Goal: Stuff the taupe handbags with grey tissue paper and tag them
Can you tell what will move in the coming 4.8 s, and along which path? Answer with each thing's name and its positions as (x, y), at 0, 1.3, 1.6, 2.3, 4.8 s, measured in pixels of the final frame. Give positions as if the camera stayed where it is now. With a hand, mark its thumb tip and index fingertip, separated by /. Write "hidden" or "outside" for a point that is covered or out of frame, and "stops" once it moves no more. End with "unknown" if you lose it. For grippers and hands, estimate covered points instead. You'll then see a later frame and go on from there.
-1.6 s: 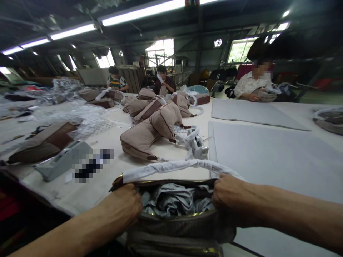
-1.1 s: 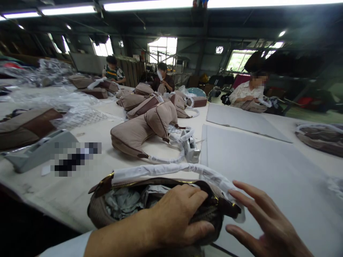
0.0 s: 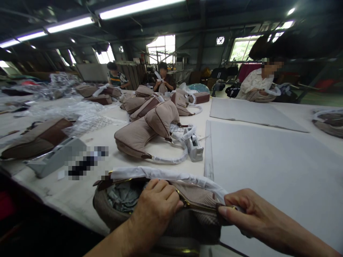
taupe handbag with gold zipper: (163, 214) (162, 214) (162, 214) (162, 212) (177, 196)
left hand: (180, 199)/(177, 206) (170, 203)/(173, 206) (177, 211)/(174, 208) (136, 193)/(137, 198) (121, 207)/(123, 186)
right hand: (219, 211)/(241, 221) (194, 200)/(190, 203) (192, 207)/(189, 204) (199, 202)/(195, 205) (192, 200)/(182, 184)

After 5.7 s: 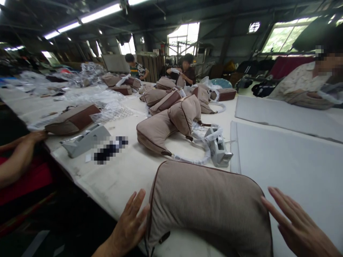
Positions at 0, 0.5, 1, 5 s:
taupe handbag with gold zipper: (209, 207) (203, 219) (182, 202) (211, 205)
left hand: (141, 211)/(150, 203) (151, 158)/(154, 155) (166, 154)/(170, 166) (201, 212)/(198, 182)
right hand: (274, 218)/(260, 202) (255, 243)/(242, 219) (219, 216)/(213, 213) unknown

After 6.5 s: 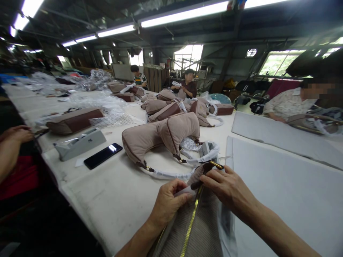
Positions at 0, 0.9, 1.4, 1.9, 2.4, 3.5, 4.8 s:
taupe handbag with gold zipper: (194, 225) (196, 223) (196, 223) (197, 221) (207, 199) (195, 212) (198, 191)
small white wrapping paper: (185, 192) (187, 188) (188, 186) (191, 183) hidden (188, 174) (182, 172)
left hand: (191, 195)/(188, 192) (190, 191)/(186, 190) (193, 188)/(188, 189) (196, 185)/(192, 186) (203, 174)/(202, 173) (195, 172)/(195, 176) unknown
right hand: (206, 182)/(201, 179) (207, 180)/(202, 179) (207, 180)/(202, 180) (204, 182)/(201, 182) (207, 178)/(202, 168) (200, 173)/(193, 170) (194, 171)/(190, 169)

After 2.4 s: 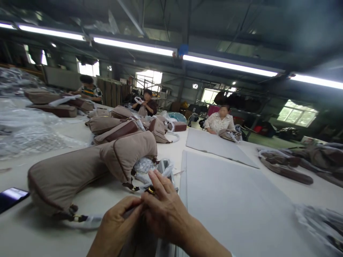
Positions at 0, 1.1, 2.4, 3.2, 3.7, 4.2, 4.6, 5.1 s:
taupe handbag with gold zipper: (147, 239) outside (142, 230) outside outside stops
small white wrapping paper: hidden (126, 212) (119, 212) (126, 217) (136, 208) (138, 208) (137, 209) (136, 212)
left hand: (145, 206)/(146, 204) (134, 207)/(136, 212) unknown
right hand: (147, 211)/(142, 199) (142, 205)/(134, 204) (135, 205)/(130, 204) (140, 206)/(134, 206) (166, 183)/(162, 177) unknown

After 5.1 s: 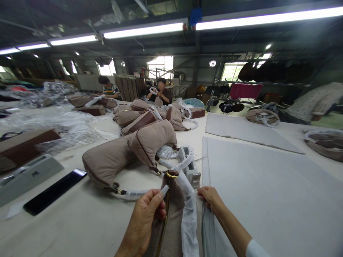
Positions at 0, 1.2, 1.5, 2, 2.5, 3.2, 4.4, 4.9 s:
taupe handbag with gold zipper: (174, 225) (174, 225) (174, 225) (174, 225) (171, 246) outside outside outside
small white wrapping paper: (164, 191) (163, 201) (161, 203) (165, 201) (165, 202) (165, 203) (160, 255) outside
left hand: (166, 191)/(163, 198) (166, 199)/(169, 199) (164, 202)/(169, 194) (164, 202)/(164, 199) unknown
right hand: (199, 184)/(201, 189) (165, 195)/(177, 199) (162, 197)/(174, 203) (169, 202)/(168, 196) (164, 206)/(164, 204) (174, 197)/(163, 182) (190, 242)/(188, 230) (214, 247)/(206, 220)

